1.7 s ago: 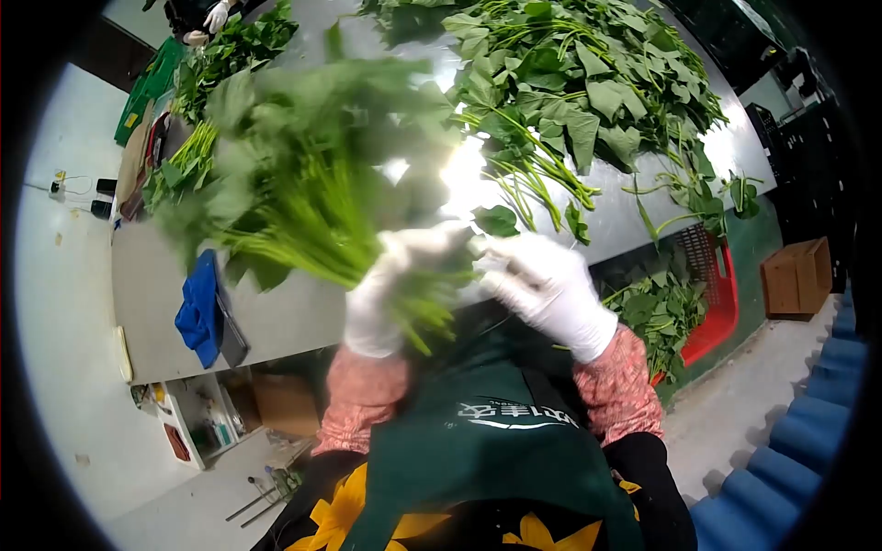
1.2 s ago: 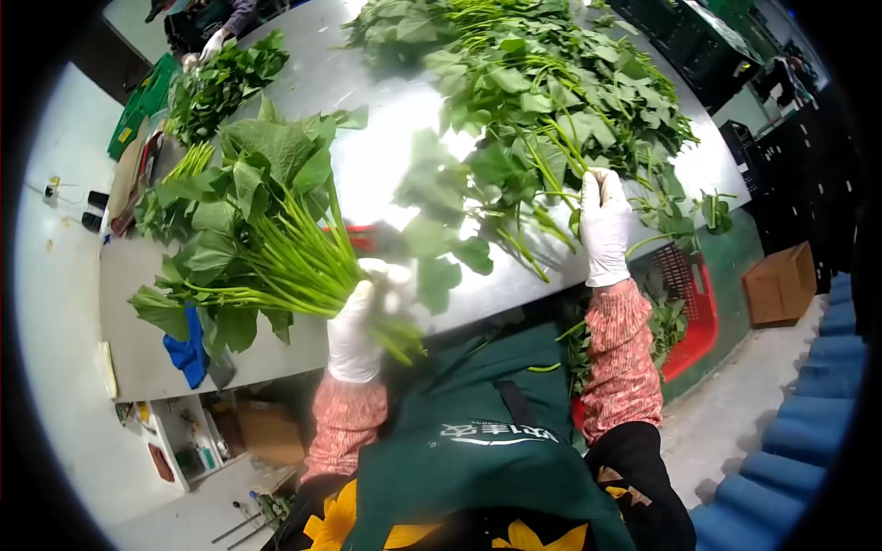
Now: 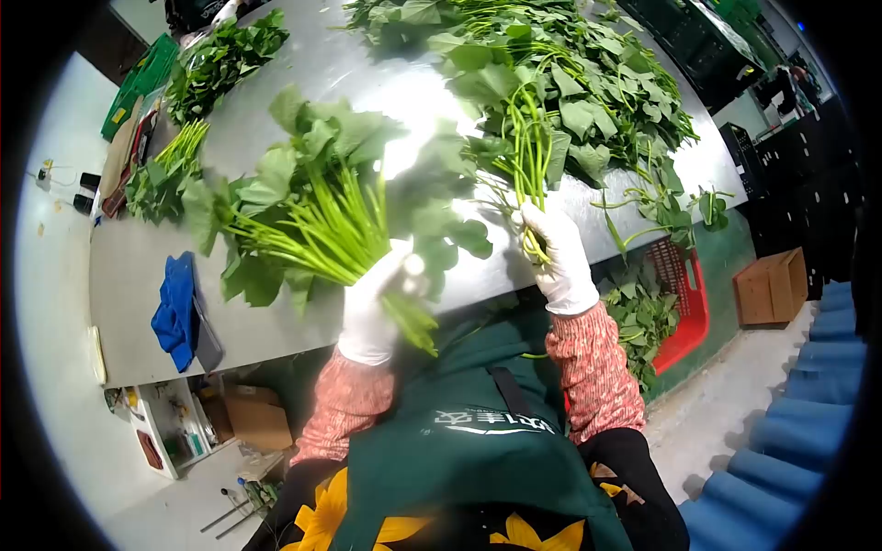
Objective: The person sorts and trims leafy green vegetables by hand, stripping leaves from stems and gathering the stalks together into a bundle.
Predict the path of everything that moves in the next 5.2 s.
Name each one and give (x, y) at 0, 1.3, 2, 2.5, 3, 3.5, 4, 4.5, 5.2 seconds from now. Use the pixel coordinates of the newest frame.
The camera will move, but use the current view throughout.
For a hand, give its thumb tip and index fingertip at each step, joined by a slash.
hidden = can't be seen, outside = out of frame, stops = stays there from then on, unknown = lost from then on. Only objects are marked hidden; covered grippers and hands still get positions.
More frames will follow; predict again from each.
bundle of leafy green stalks: (324, 220) (298, 241) (329, 233) (351, 217) (351, 223) (347, 227) (381, 216) (342, 232) (385, 232)
leafy green vine sprigs: (524, 145) (460, 184) (492, 178) (566, 121) (586, 129) (502, 136) (542, 223) hidden hidden
left hand: (398, 251)/(403, 247) (376, 256)/(380, 248) (415, 270)/(415, 262) (428, 263)/(429, 257) (427, 266)/(426, 258) (433, 272)/(433, 261) (457, 284)/(454, 260) (437, 292)/(444, 271) (464, 303)/(460, 274)
right hand: (527, 204)/(520, 197) (478, 260)/(472, 246) (524, 240)/(514, 235) (598, 209)/(592, 194) (582, 219)/(584, 231) (562, 237)/(560, 233) (470, 295)/(473, 269) (586, 256)/(583, 227) (554, 224)/(563, 215)

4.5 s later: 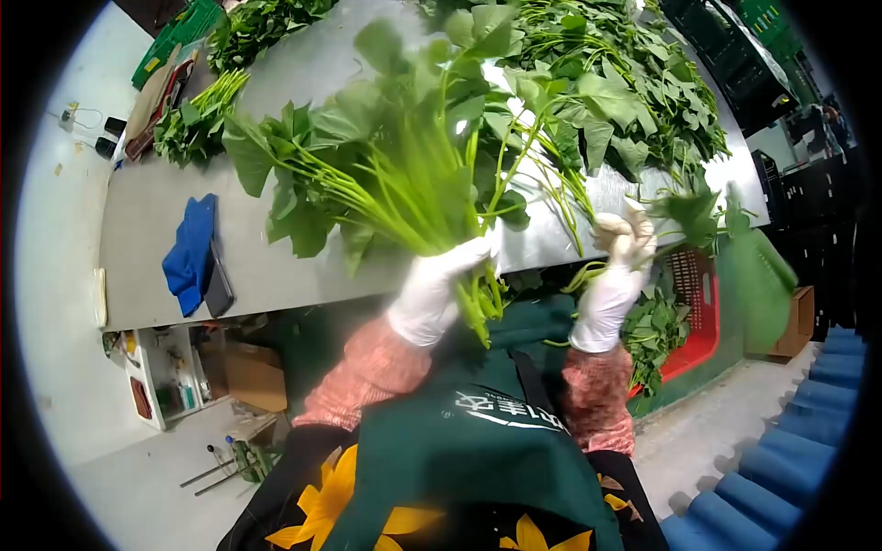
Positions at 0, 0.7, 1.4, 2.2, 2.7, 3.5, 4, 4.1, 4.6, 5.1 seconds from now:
bundle of leafy green stalks: (393, 172) (434, 181) (402, 173) (322, 159) (329, 156) (374, 173) (334, 175) (331, 175) (354, 170) (338, 170)
few loose leafy stalks: (558, 176) (558, 176) (558, 176) (542, 155) (543, 91) (536, 120) (524, 103) (500, 95) hidden hidden
left hand: (482, 245)/(490, 227) (505, 262)/(502, 234) (496, 267)/(495, 235) (446, 219)/(442, 221) (432, 208)/(434, 208) (450, 212)/(460, 207) (432, 207)/(433, 208) (424, 208)/(424, 208) (451, 223)/(460, 212) (449, 227)/(451, 232)
right hand: (629, 231)/(627, 205) (601, 197)/(609, 190) (508, 250)/(510, 216) (574, 221)/(586, 210) (566, 177)/(568, 177) (472, 243)/(478, 229) (533, 181)/(552, 179) (539, 173)/(542, 177) (465, 249)/(467, 245) (692, 221)/(665, 192)

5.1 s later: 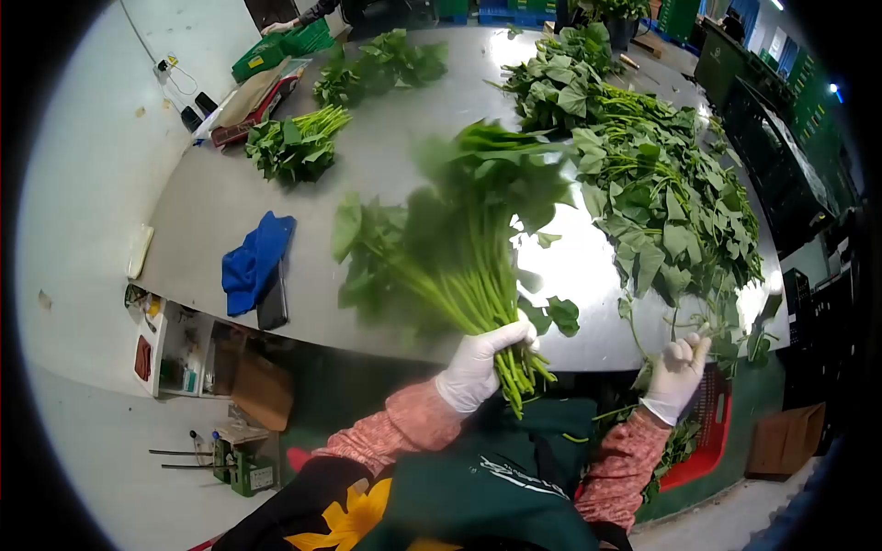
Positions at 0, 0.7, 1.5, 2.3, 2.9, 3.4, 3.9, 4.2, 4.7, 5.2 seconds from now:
bundle of leafy green stalks: (448, 255) (510, 259) (464, 258) (439, 260) (431, 250) (408, 250) (413, 251) (410, 255) (419, 251) (478, 185)
left hand: (527, 327)/(527, 331) (546, 370)/(553, 328) (535, 355)/(535, 351) (507, 349)/(510, 341) (499, 338)/(502, 333) (482, 334)/(486, 332) (485, 332)/(493, 329) (484, 334)/(483, 343) (480, 333)/(486, 328) (486, 332)/(492, 329)
right hand: (715, 347)/(697, 321) (550, 351)/(550, 338) unknown

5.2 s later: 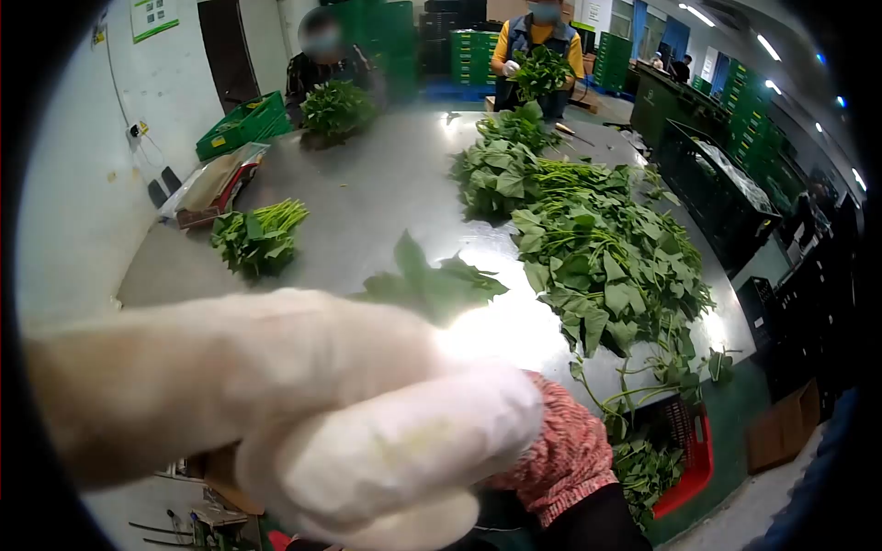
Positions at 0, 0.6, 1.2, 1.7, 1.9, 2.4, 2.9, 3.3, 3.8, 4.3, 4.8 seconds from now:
bundle of leafy green stalks: (427, 287) (302, 350) (363, 354) (375, 344) (388, 341) (462, 355) (458, 361) (432, 352) (418, 354) (414, 359) (430, 359)
left hand: (448, 410)/(453, 407) (441, 418)/(442, 413) (438, 413)/(442, 412) (442, 414)/(445, 403) (460, 411)/(460, 402) (518, 432)/(524, 405) (513, 431)/(516, 416) (495, 417)/(497, 418) (480, 416)/(482, 419) (485, 418)/(491, 420) (490, 428)/(489, 407)
right hand: (278, 463)/(108, 299) (404, 391)/(201, 255) (470, 251)/(351, 152) (486, 280)/(445, 237) (494, 373)/(488, 358) (523, 412)/(519, 403) (516, 415)/(511, 407) (699, 433)/(696, 420) (643, 431)/(646, 423) (549, 387)/(497, 342) (525, 406)/(498, 394)

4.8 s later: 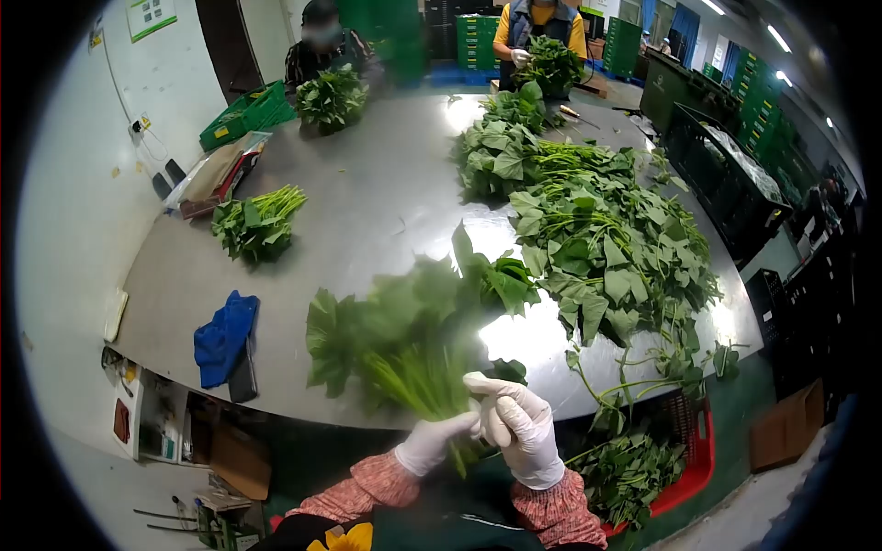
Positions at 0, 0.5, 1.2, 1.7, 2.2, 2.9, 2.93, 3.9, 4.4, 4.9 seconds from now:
bundle of leafy green stalks: (413, 344) (423, 337) (406, 342) (376, 321) (391, 317) (407, 311) (407, 312) (400, 312) (402, 313) (410, 310)
left hand: (472, 418)/(474, 396) (476, 422)/(482, 397) (471, 412)/(475, 408) (439, 383)/(437, 385) (448, 373)/(447, 372) (458, 363)/(457, 365) stops
right hand: (500, 398)/(475, 384) (490, 405)/(471, 388) (499, 408)/(486, 387) (587, 346)/(592, 329) (601, 347)/(603, 337) (729, 228)/(681, 197) (717, 230)/(673, 201) (645, 279)/(620, 255) (640, 279)/(618, 256) (671, 298)/(665, 290)

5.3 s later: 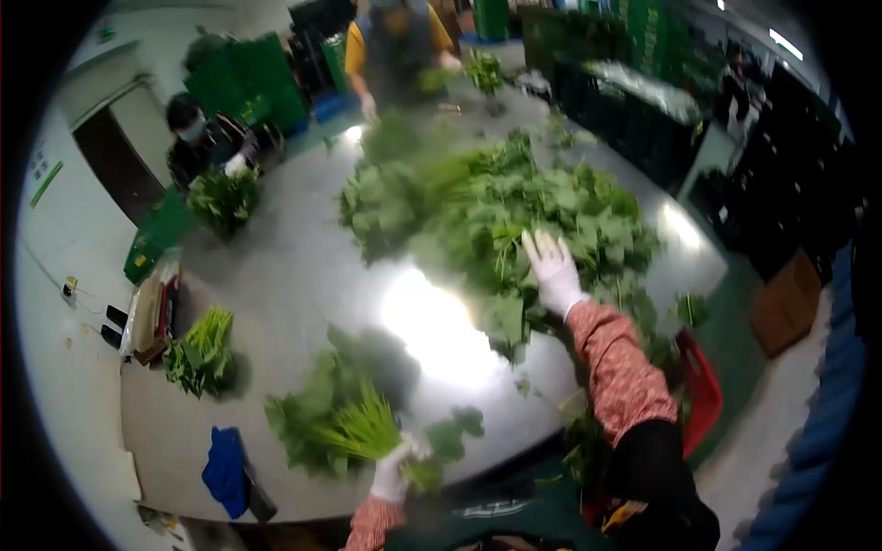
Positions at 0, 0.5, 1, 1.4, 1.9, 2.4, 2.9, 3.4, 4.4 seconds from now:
bundle of leafy green stalks: (345, 410) (346, 417) (309, 426) (282, 429) (364, 412) (361, 419) (321, 422) (271, 445) (345, 420)
large handful of leafy greens: (489, 255) (442, 274) (429, 346) (441, 364) stops
left hand: (410, 443)/(411, 444) (407, 445)/(407, 442) (384, 457)/(384, 453) (361, 459)/(360, 456) (428, 435)/(431, 425) (424, 440)/(425, 432) (393, 441)/(390, 433) (348, 447)/(344, 429) (411, 441)/(415, 433)
right hand: (545, 277)/(529, 235) (494, 275)/(494, 252) (499, 348)/(482, 330) (481, 295)/(485, 291) (474, 445)/(473, 436) (542, 400)/(509, 389) (549, 395)/(529, 377) (485, 359)/(482, 353) (544, 400)/(521, 378)

